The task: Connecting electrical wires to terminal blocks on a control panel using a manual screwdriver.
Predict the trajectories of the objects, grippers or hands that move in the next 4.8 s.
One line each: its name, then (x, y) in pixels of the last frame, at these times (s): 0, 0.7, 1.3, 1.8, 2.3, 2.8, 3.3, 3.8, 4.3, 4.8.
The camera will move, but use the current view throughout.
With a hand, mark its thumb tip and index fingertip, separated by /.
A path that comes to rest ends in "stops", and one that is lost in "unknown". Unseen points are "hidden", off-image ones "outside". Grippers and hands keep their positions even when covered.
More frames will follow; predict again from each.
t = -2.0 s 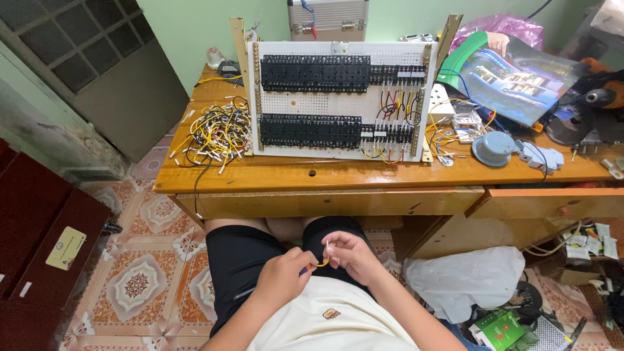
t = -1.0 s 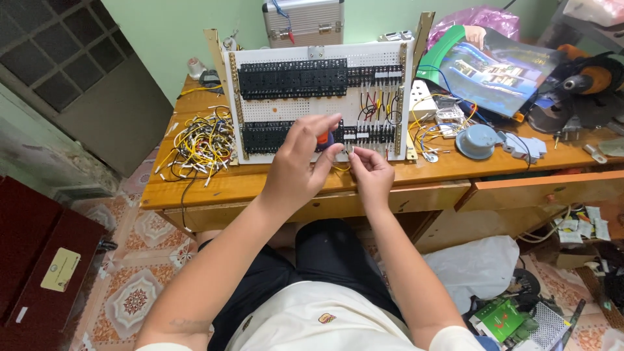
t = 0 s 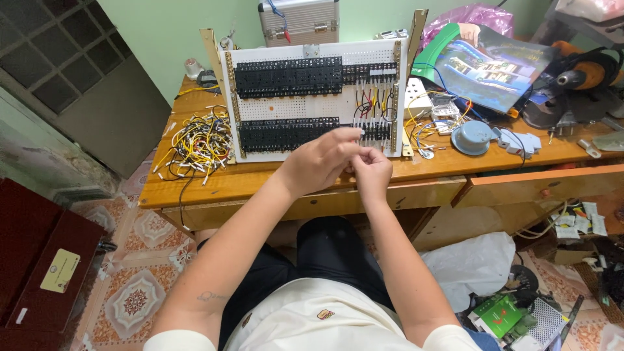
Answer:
left hand: (351, 156)/(359, 151) (366, 143)/(368, 123) (363, 128)/(371, 88) (356, 126)/(364, 91) (357, 125)/(360, 94) (361, 140)/(366, 101) (362, 137)/(379, 110) (368, 135)/(366, 108) (364, 138)/(375, 112) (367, 146)/(373, 104)
right hand: (349, 152)/(351, 153) (350, 150)/(346, 158) (349, 143)/(346, 146) (351, 144)/(346, 148) (350, 142)/(348, 146) (355, 139)/(358, 143) (346, 145)/(360, 146) (351, 143)/(359, 147) (356, 139)/(357, 147) (364, 134)/(357, 146)

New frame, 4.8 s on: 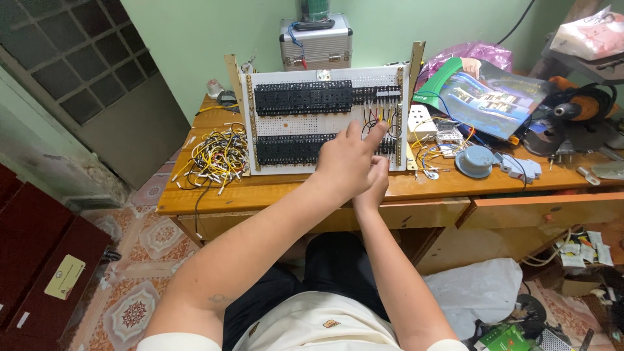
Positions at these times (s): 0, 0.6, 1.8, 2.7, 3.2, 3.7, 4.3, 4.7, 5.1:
blue and orange screwdriver: hidden hidden (295, 148) (314, 160) (315, 156) (312, 156) (313, 166) (333, 173) hidden
left hand: (375, 164)/(382, 125) (367, 152)/(384, 136) (285, 149)/(278, 143) (309, 161)/(300, 154) (313, 159)/(304, 154) (312, 160)/(301, 150) (315, 168)/(309, 160) (337, 172)/(333, 170) (343, 178)/(360, 160)
right hand: (372, 153)/(365, 164) (356, 163)/(365, 160) (339, 176)/(339, 171) (341, 175)/(340, 171) (340, 169)/(340, 166) (335, 172)/(336, 166) (341, 177)/(342, 177) (345, 173)/(347, 174) (341, 178)/(345, 178)

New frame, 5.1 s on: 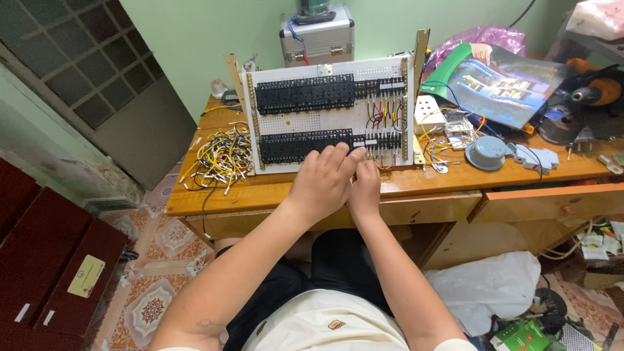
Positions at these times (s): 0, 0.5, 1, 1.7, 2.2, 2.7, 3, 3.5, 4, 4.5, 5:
blue and orange screwdriver: hidden hidden hidden hidden (351, 165) hidden hidden hidden hidden hidden (305, 195)
left hand: (345, 174)/(361, 155) (359, 167)/(365, 160) (358, 167)/(360, 165) (359, 174)/(362, 161) (368, 182)/(369, 147) (356, 177)/(358, 149) (357, 178)/(363, 147) (359, 174)/(359, 145) (352, 180)/(363, 143) (356, 175)/(351, 159) (298, 198)/(293, 188)

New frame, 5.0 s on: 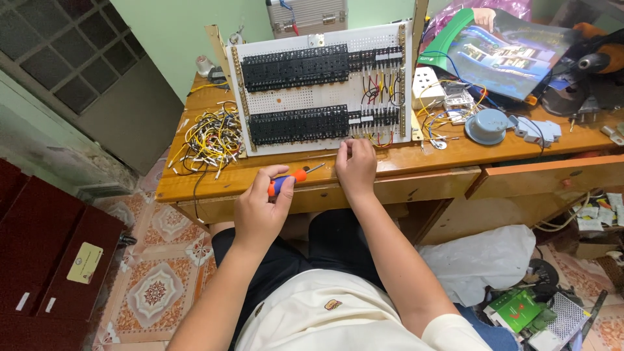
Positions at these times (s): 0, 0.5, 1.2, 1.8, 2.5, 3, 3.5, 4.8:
blue and orange screwdriver: (297, 176) (313, 163) (342, 142) hidden hidden hidden (345, 137) hidden
left hand: (289, 180)/(285, 169) (312, 164)/(304, 157) (344, 155)/(350, 147) (360, 142)/(360, 142) (358, 144)/(377, 121) (352, 142)/(360, 131) (355, 143)/(354, 136) (361, 148)/(372, 115)

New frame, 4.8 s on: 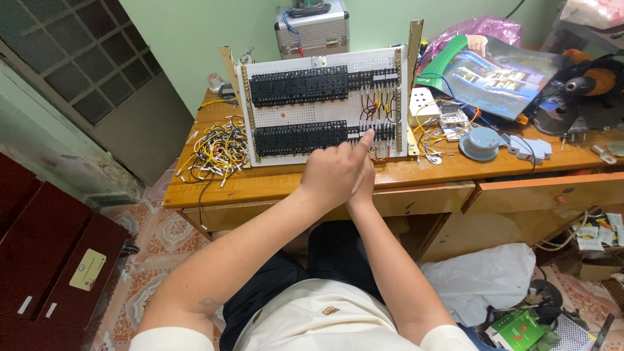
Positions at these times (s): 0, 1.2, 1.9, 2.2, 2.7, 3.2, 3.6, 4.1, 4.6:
blue and orange screwdriver: hidden (277, 266) (286, 266) (284, 261) (287, 205) (318, 169) (325, 166) (335, 171) (350, 167)
left hand: (362, 165)/(373, 134) (252, 260)/(263, 263) (263, 262)/(273, 265) (262, 263)/(264, 257) (287, 215)/(281, 200) (324, 174)/(314, 157) (329, 172)/(323, 158) (341, 173)/(341, 163) (357, 170)/(352, 157)
right hand: (345, 163)/(345, 165) (349, 161)/(348, 163) (349, 160)/(347, 164) (348, 159)/(347, 160) (347, 166)/(348, 159) (345, 167)/(352, 152) (346, 168)/(352, 151) (345, 167)/(352, 150) (345, 167)/(352, 156)

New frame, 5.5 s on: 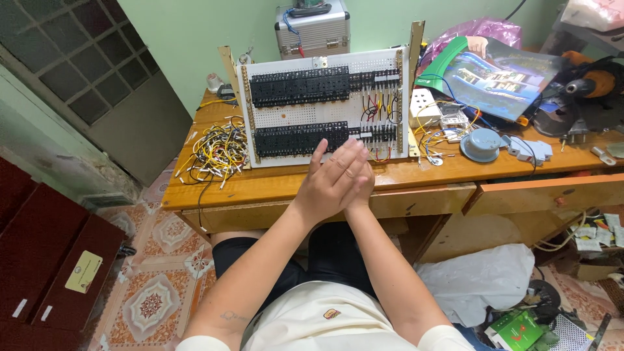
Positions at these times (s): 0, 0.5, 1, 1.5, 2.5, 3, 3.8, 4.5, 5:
blue and orange screwdriver: hidden hidden hidden hidden (282, 252) (284, 260) (284, 256) (286, 256) (256, 259)
left hand: (364, 176)/(372, 155) (354, 160)/(356, 142) (353, 154)/(370, 128) (364, 157)/(383, 155) (279, 267)/(289, 251) (280, 277)/(291, 257) (280, 270)/(292, 254) (283, 271)/(293, 253) (256, 261)/(275, 261)
right hand: (343, 159)/(345, 149) (346, 162)/(349, 148) (346, 165)/(349, 147) (347, 168)/(351, 147) (290, 160)/(287, 153) (238, 148)/(239, 140) (233, 138)/(237, 141) (222, 135)/(221, 136) (272, 242)/(275, 245)

